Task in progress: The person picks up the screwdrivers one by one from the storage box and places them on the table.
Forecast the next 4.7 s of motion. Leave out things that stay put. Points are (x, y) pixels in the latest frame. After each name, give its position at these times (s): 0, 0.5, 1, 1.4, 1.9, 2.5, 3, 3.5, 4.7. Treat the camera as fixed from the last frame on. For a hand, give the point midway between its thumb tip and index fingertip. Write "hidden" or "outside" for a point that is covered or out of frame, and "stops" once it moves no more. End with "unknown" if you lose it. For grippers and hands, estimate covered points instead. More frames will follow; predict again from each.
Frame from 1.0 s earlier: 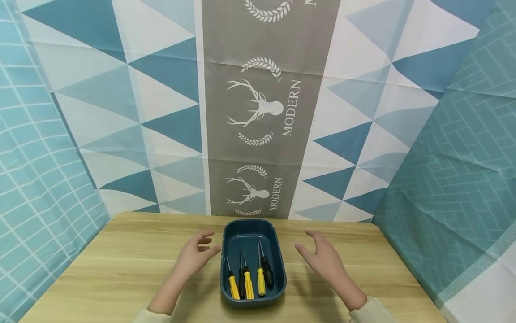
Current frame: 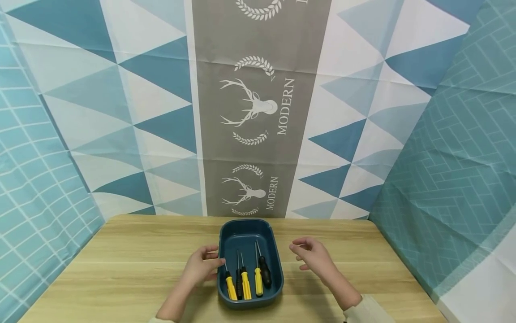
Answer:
right hand: (287, 246) (284, 249) (272, 250) (261, 255) (248, 267) (240, 273) (235, 278) (237, 278) (239, 288)

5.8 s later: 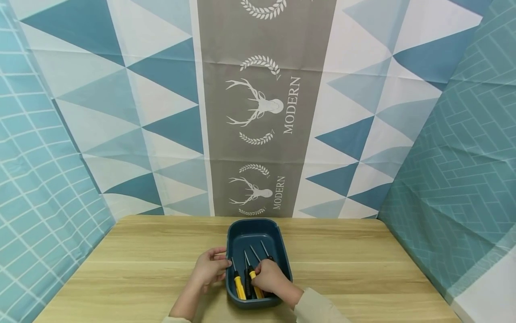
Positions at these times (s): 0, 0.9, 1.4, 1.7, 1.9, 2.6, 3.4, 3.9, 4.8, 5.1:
yellow screwdriver with black collar: (255, 279) (257, 274) (260, 271) (263, 270) (264, 268) (269, 265) (282, 261) (288, 260) (300, 260) (304, 261)
right hand: (251, 285) (250, 277) (253, 274) (256, 272) (257, 270) (263, 266) (274, 261) (281, 261) (294, 262) (298, 262)

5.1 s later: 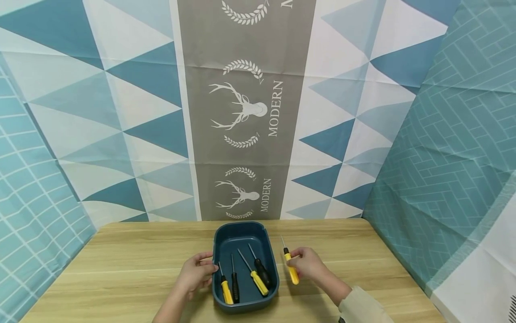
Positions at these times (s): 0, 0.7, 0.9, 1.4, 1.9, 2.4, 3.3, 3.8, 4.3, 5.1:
yellow screwdriver with black collar: (290, 262) (298, 263) (300, 265) (303, 267) (306, 268) (308, 270) (312, 271) (311, 272) (311, 271) (317, 272)
right hand: (285, 263) (294, 266) (295, 267) (299, 269) (302, 269) (304, 272) (308, 273) (307, 275) (308, 276) (312, 275)

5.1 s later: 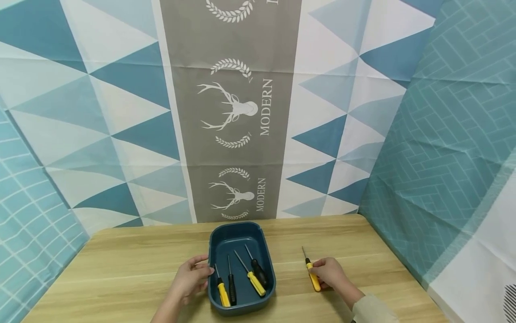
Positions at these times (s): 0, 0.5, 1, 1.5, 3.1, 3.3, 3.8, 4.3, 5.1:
right hand: (309, 273) (312, 267) (310, 262) (303, 262) (281, 259) (276, 259) (270, 261) (263, 260) (252, 262)

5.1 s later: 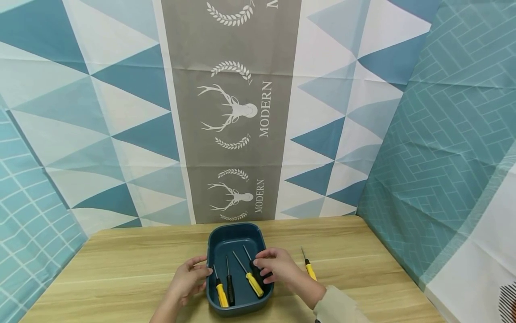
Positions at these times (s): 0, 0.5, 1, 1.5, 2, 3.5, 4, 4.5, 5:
right hand: (251, 263) (244, 265) (238, 269) (232, 273) (228, 278) (222, 285) stops

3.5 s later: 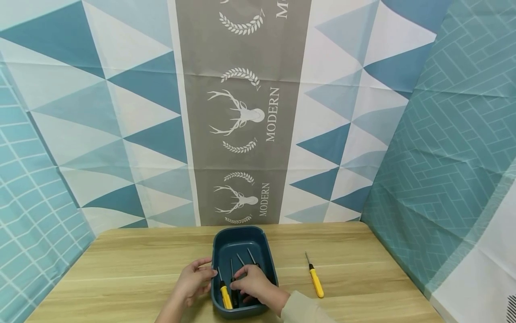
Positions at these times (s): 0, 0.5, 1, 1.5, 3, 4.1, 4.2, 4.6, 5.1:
slim black screwdriver: (234, 288) (234, 288) (234, 289) (234, 289) (235, 286) (239, 287) (239, 286) (240, 282) (244, 277)
right hand: (227, 286) (226, 288) (226, 289) (226, 289) (228, 289) (230, 290) (230, 290) (231, 283) (234, 277)

